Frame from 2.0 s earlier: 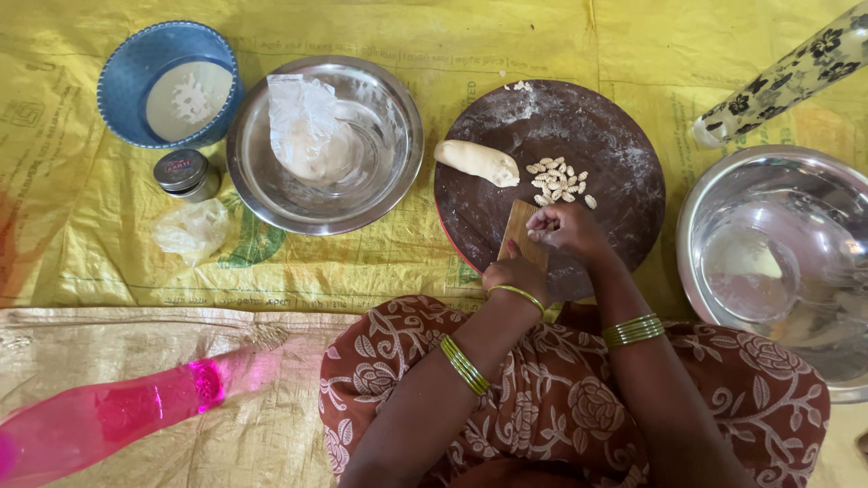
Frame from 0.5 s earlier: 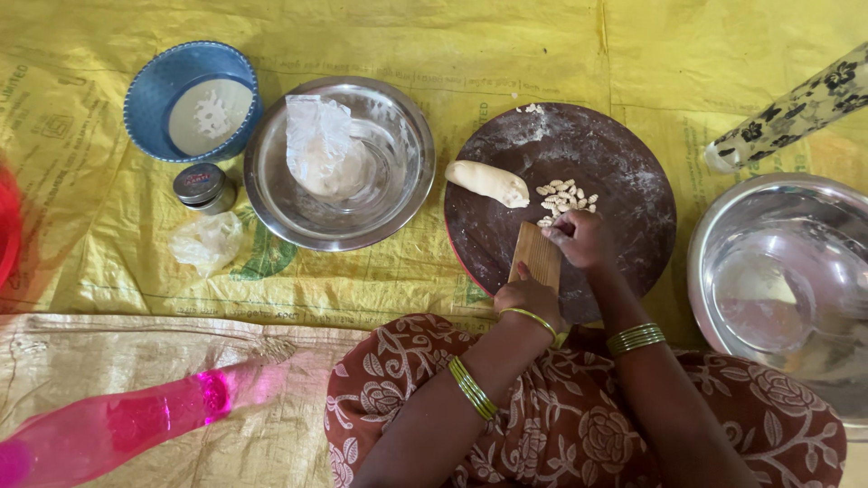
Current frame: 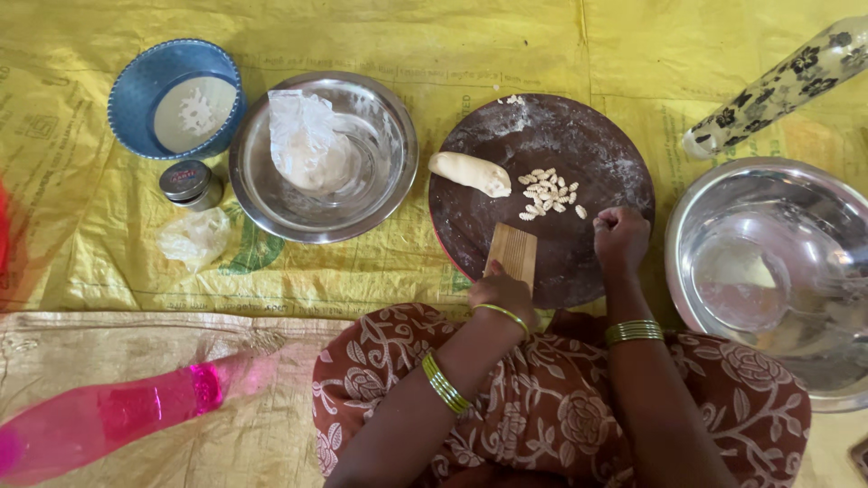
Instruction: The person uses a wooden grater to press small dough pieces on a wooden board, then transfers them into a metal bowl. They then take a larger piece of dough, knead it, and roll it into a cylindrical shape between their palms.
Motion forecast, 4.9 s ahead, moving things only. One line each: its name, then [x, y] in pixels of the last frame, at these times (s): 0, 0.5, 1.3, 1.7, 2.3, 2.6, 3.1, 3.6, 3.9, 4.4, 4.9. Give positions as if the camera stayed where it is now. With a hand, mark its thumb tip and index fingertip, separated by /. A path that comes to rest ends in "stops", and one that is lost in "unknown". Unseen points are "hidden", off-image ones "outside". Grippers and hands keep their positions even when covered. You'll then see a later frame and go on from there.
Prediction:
ridged wooden paddle: [510, 263] [485, 241] [480, 239] [474, 237] [476, 240] [478, 242] [476, 245] [470, 243] [470, 242] [476, 239] [481, 239]
bunch of small dough pieces: [548, 192] [548, 192] [539, 190] [530, 180] [543, 187] [587, 207] [566, 207] [552, 198] [546, 192] [724, 274] [724, 274]
left hand: [525, 321]/[496, 273] [507, 306]/[457, 253] [512, 257]/[482, 228] [511, 265]/[485, 236] [508, 266]/[481, 237] [508, 272]/[484, 244] [514, 273]/[498, 256] [514, 274]/[496, 255] [513, 272]/[489, 247] [509, 272]/[487, 250] [513, 282]/[498, 274]
right hand: [596, 221]/[603, 219] [598, 228]/[609, 214] [512, 210]/[546, 168] [508, 193]/[519, 172] [530, 197]/[539, 192] [613, 191]/[609, 199] [794, 210]/[793, 205] [530, 215]/[571, 180] [531, 196]/[547, 187] [640, 185]/[642, 203] [644, 207]/[646, 207]

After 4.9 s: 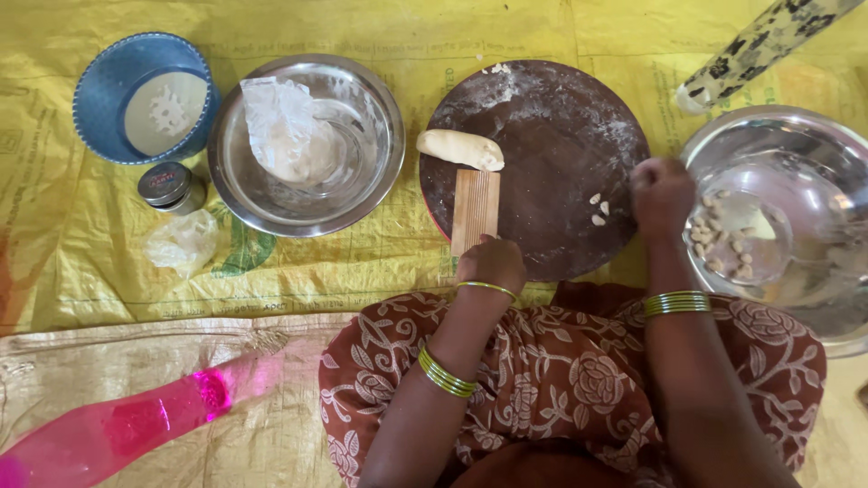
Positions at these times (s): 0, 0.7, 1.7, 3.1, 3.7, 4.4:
ridged wooden paddle: [475, 220] [475, 215] [494, 227] hidden hidden hidden
large steel bowl: [787, 224] [787, 224] [843, 204] [582, 193] [594, 196] [588, 191]
left hand: [511, 261]/[496, 254] [509, 256]/[498, 253] [509, 296]/[497, 289] [484, 221]/[461, 198] [482, 224]/[456, 207] [475, 222]/[453, 209]
right hand: [643, 170]/[644, 169] [716, 188]/[712, 181] outside [692, 182]/[706, 177] [598, 277]/[582, 271] [566, 221]/[560, 191]

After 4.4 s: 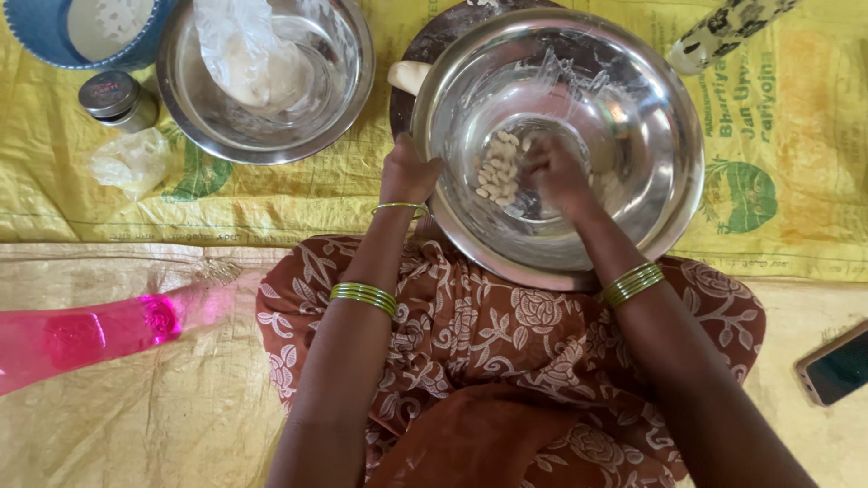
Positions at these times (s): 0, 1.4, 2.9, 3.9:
right hand: [533, 178]/[532, 147] [507, 183]/[505, 174] [493, 146]/[484, 132] [520, 122]/[514, 109]

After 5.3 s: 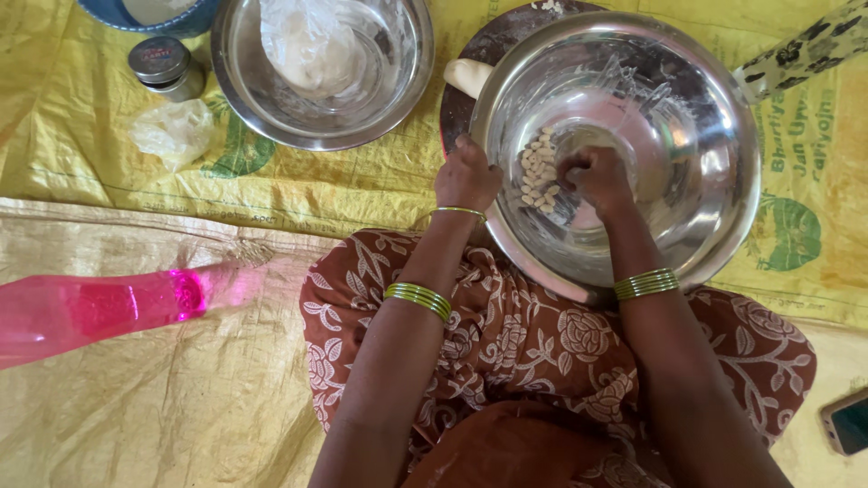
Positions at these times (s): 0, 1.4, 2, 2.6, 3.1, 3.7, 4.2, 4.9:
large steel bowl: [614, 157] [616, 156] [611, 153] [614, 163] [617, 164] [631, 166] [620, 147] [681, 150]
left hand: [495, 169]/[465, 148] [494, 168]/[463, 146] [490, 166]/[463, 144] [497, 171]/[464, 145] [517, 214]/[485, 195] [538, 268]/[518, 245] [536, 220]/[523, 210] [589, 204]/[573, 196]
right hand: [570, 176]/[563, 172] [577, 160]/[569, 151] [572, 185]/[551, 176] [707, 177]/[737, 162] [734, 204]/[744, 204] [748, 224]/[770, 242] [629, 201]/[667, 182] [636, 214]/[666, 198]

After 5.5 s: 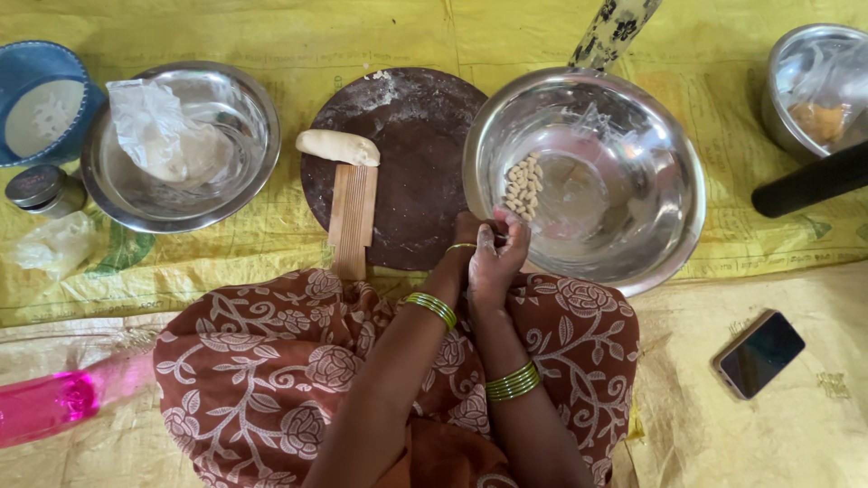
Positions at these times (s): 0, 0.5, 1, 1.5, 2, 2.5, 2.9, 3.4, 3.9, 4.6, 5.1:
large steel bowl: [583, 183] [597, 215] [614, 208] [614, 208] [614, 208] [614, 208] [617, 199] [611, 137] [604, 118] [611, 113] [611, 113]
floral patterned bottle: [613, 30] [613, 30] [575, 23] [545, 17] [506, 25] [510, 13] [513, 3] outside stops
left hand: [507, 225]/[502, 228] [518, 231]/[512, 230] [450, 269]/[436, 196] [445, 248]/[442, 189] [450, 254]/[443, 191] [439, 241]/[447, 173] [450, 255]/[440, 185] [377, 282]/[377, 240] [356, 262]/[315, 220] [354, 249]/[299, 225] [367, 257]/[331, 240]
right hand: [483, 228]/[497, 213] [510, 189]/[526, 178] unknown

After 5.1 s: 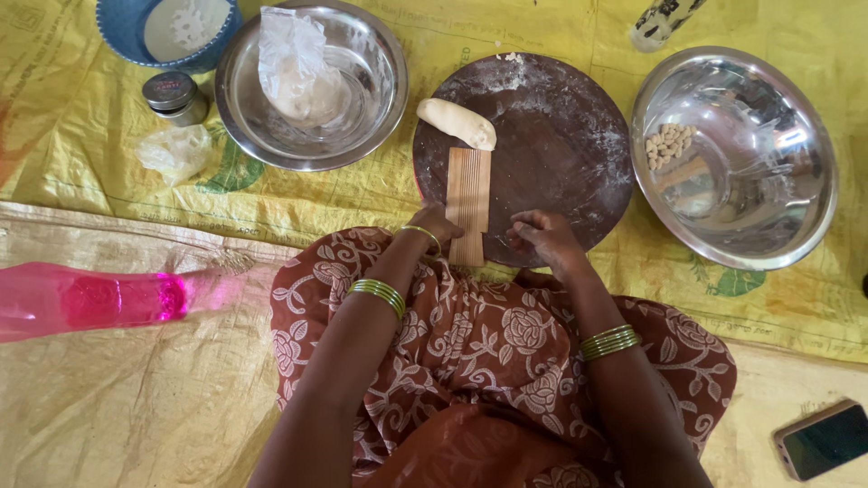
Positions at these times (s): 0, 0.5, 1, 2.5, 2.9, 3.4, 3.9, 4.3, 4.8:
ridged wooden paddle: [467, 203] [464, 191] [402, 175] [387, 174] stops
log of dough: [457, 123] [457, 123] [457, 123] [516, 120] [579, 188] [548, 192] [538, 177] [559, 182] [594, 178]
left hand: [462, 234]/[428, 208] [472, 247]/[426, 204] [371, 195]/[347, 161] [465, 214]/[459, 203] [488, 235]/[491, 186] [529, 198]/[513, 200] [529, 170]/[510, 174] [544, 209]/[544, 179] [532, 189]/[538, 241]
right hand: [516, 226]/[511, 223] [478, 261]/[469, 251] [494, 254]/[488, 245] [517, 109]/[535, 77] [610, 179]/[629, 153] [559, 181]/[576, 146] [575, 160]/[549, 149] [582, 157]/[564, 151] [605, 152]/[604, 148]

